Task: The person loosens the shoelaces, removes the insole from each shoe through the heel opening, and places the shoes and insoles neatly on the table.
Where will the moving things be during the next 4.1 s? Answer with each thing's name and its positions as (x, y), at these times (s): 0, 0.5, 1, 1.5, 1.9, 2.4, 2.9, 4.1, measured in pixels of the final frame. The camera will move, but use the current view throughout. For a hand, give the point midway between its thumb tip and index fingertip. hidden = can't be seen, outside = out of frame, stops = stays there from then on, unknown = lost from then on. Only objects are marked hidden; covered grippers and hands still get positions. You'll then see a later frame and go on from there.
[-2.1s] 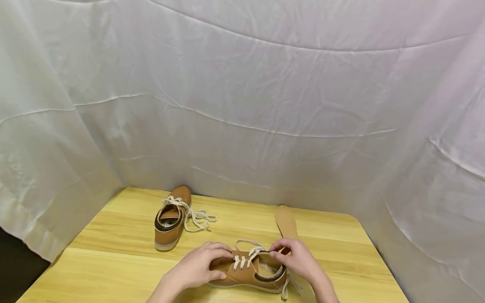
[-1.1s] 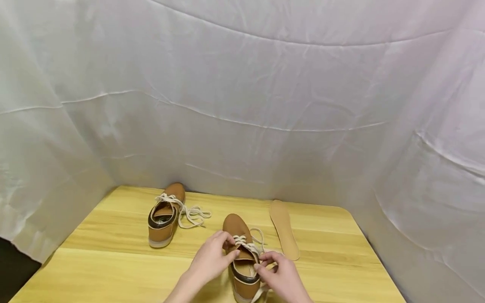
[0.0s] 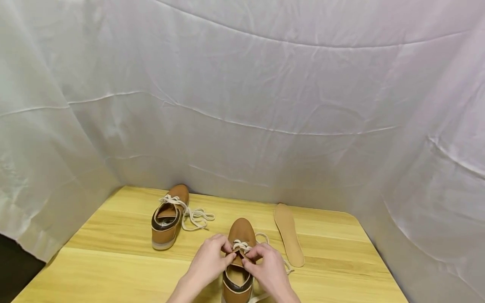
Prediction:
brown lace-up shoe: (239, 260) (240, 260) (241, 260) (243, 259) (242, 259) (240, 261) (240, 260) (239, 270)
left hand: (234, 255) (230, 254) (226, 250) (221, 248) (221, 249) (228, 250) (230, 244) (228, 262)
right hand: (247, 260) (253, 260) (261, 254) (268, 254) (266, 255) (255, 257) (252, 263) (253, 251)

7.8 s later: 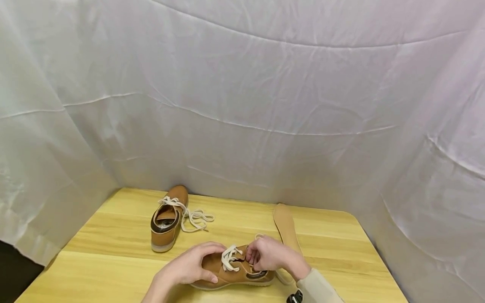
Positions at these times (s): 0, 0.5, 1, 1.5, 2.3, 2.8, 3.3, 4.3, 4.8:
right hand: (255, 264) (254, 265) (254, 261) (249, 256) (253, 259) (248, 255) (252, 252) (272, 249) (259, 267)

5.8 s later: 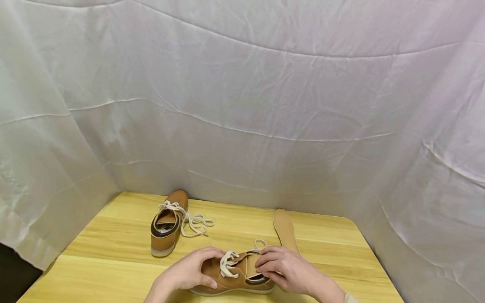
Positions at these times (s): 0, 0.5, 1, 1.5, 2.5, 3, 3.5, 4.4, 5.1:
tan insole: (257, 266) (258, 266) (262, 265) (269, 265) (287, 265) (292, 242) (307, 227) (315, 234) (312, 238)
right hand: (261, 273) (268, 272) (278, 272) (286, 272) (312, 275) (311, 261) (321, 242) (321, 243) (313, 245)

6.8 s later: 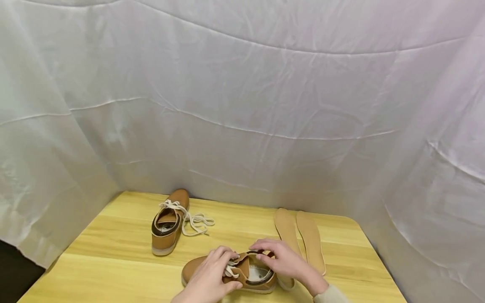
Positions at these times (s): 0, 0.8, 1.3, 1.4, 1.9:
brown lace-up shoe: (230, 274) (236, 265) (229, 260) (228, 260) hidden
left hand: (244, 271) (235, 258) (220, 254) (220, 256) unknown
right hand: (254, 252) (256, 255) (243, 261) (241, 260) unknown

